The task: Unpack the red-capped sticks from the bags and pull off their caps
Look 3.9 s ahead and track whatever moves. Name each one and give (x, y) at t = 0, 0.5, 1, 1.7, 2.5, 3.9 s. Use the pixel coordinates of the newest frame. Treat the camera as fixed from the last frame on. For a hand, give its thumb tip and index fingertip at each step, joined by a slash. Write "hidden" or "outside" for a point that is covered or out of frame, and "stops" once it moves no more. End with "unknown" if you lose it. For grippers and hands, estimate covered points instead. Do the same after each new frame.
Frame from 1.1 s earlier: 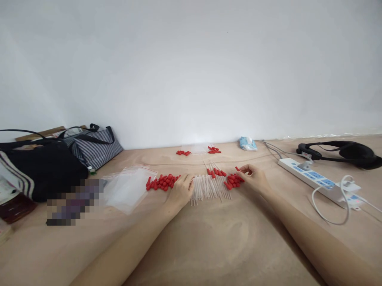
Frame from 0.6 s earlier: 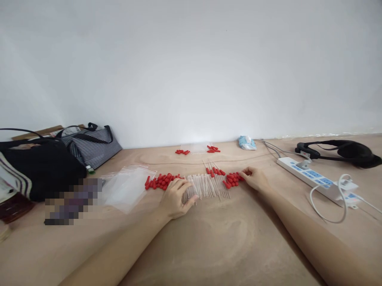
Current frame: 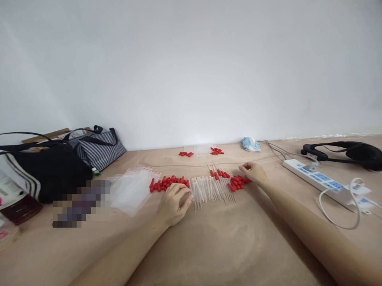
clear stick: hidden hidden (199, 201) (194, 199) (197, 188) hidden
red cap: hidden (229, 171) (208, 199) (217, 197) (246, 175) hidden
red-capped clear stick: (225, 174) (225, 174) (225, 174) (225, 174) (225, 174) (203, 202)
left hand: (190, 197)/(192, 193) (190, 196)/(191, 194) (196, 203)/(198, 200) (188, 202)/(190, 203) (196, 198)/(198, 188) (194, 205)/(197, 201)
right hand: (240, 168)/(241, 171) (226, 169)/(230, 172) (209, 202)/(208, 201) (215, 198)/(214, 200) (242, 172)/(246, 177) (212, 202)/(204, 199)

